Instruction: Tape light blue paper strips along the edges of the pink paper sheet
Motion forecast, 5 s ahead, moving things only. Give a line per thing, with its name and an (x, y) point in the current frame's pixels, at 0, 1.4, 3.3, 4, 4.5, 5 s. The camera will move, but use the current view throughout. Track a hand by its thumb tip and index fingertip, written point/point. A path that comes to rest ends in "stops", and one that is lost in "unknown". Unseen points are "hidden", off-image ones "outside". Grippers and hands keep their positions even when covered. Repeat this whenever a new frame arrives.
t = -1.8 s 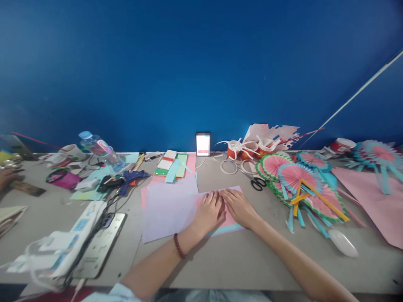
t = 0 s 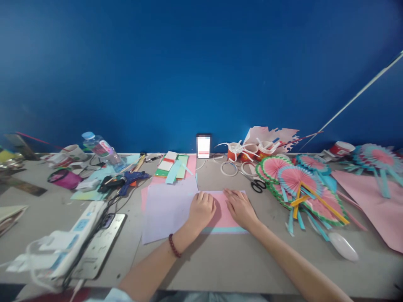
pink paper sheet with blue edging: (222, 212) (237, 210) stops
light blue paper strip: (187, 169) (187, 169) (187, 169) (192, 170) (196, 171) (213, 190)
left hand: (213, 203)/(212, 200) (209, 198)/(210, 197) (206, 197)/(208, 192) (190, 177)/(197, 175) (196, 172)/(198, 174) (213, 182)/(211, 188)
right hand: (230, 200)/(223, 192) (230, 204)/(216, 199) unknown

